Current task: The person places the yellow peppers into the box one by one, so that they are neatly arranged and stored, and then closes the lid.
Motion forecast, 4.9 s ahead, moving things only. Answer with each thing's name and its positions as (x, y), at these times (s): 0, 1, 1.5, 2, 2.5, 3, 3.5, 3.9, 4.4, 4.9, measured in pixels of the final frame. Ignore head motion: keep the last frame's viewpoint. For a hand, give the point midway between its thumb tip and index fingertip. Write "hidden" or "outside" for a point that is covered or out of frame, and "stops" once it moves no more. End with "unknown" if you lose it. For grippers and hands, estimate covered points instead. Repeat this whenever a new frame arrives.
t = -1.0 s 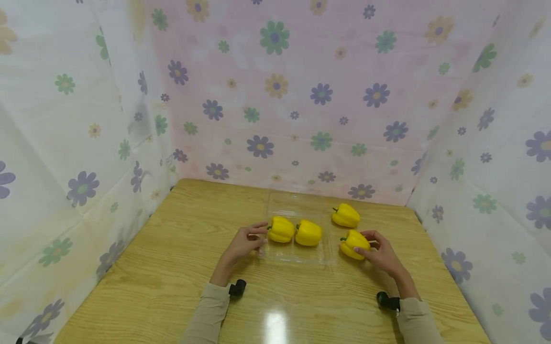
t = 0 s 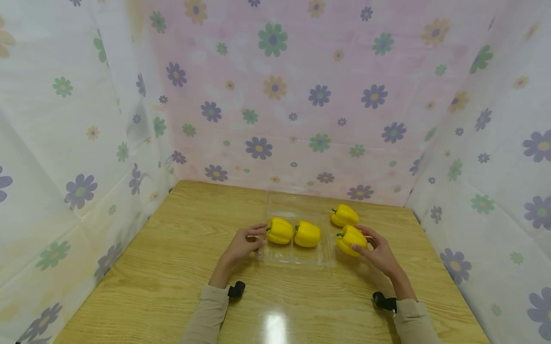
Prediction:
yellow bell pepper: (351, 241) (346, 238) (341, 236) (330, 237) (317, 238) (306, 241) (294, 239) (283, 241) stops
right hand: (360, 236) (354, 234) (349, 234) (337, 235) (326, 236) (313, 238) (301, 236) (288, 237) (286, 239) (288, 242)

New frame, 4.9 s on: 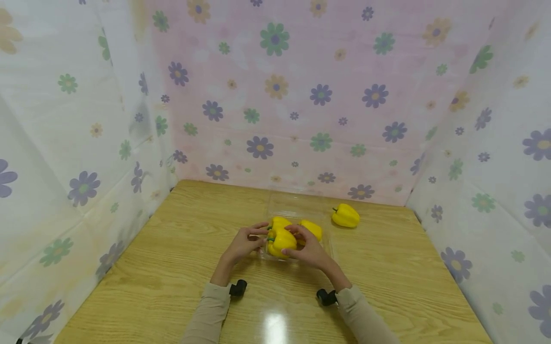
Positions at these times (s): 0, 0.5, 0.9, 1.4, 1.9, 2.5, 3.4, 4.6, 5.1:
yellow bell pepper: (282, 243) (283, 244) (283, 244) (283, 244) (282, 244) (284, 245) (289, 242) (294, 243) (294, 243)
right hand: (289, 240) (289, 243) (288, 243) (287, 244) (287, 245) (286, 243) (292, 236) (351, 213) (356, 215)

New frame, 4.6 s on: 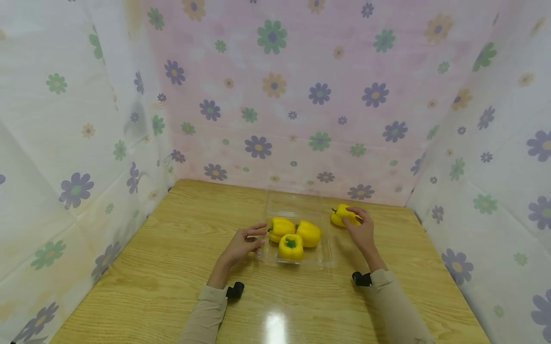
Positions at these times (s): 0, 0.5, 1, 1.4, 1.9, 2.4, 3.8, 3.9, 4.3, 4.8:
yellow bell pepper: (343, 216) (345, 216) (345, 216) (345, 209) (332, 217) (322, 240) (309, 247) stops
right hand: (351, 214) (355, 216) (355, 215) (354, 209) (341, 219) (329, 239) (314, 249) (315, 250) (315, 249) (316, 245)

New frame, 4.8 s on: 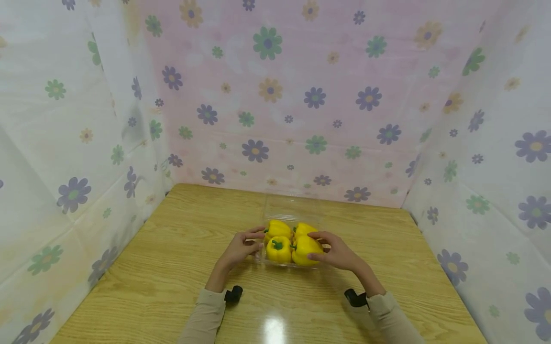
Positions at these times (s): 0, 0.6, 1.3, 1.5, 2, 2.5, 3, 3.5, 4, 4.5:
right hand: (313, 247) (312, 247) (311, 250) (311, 250) (310, 248) (309, 249) (310, 247) (316, 238) (330, 215) (330, 216)

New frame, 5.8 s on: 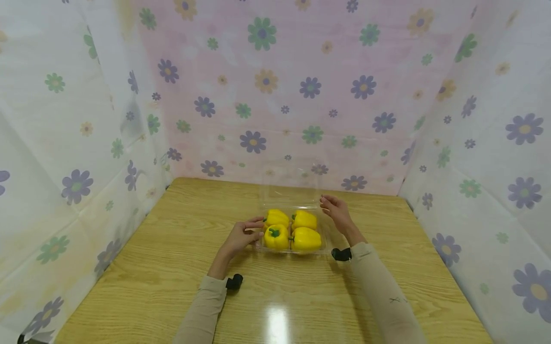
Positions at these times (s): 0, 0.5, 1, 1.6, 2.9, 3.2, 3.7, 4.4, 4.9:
right hand: (328, 197) (327, 198) (332, 197) (335, 201) (334, 223) (333, 229) (333, 231) (330, 239) (332, 240)

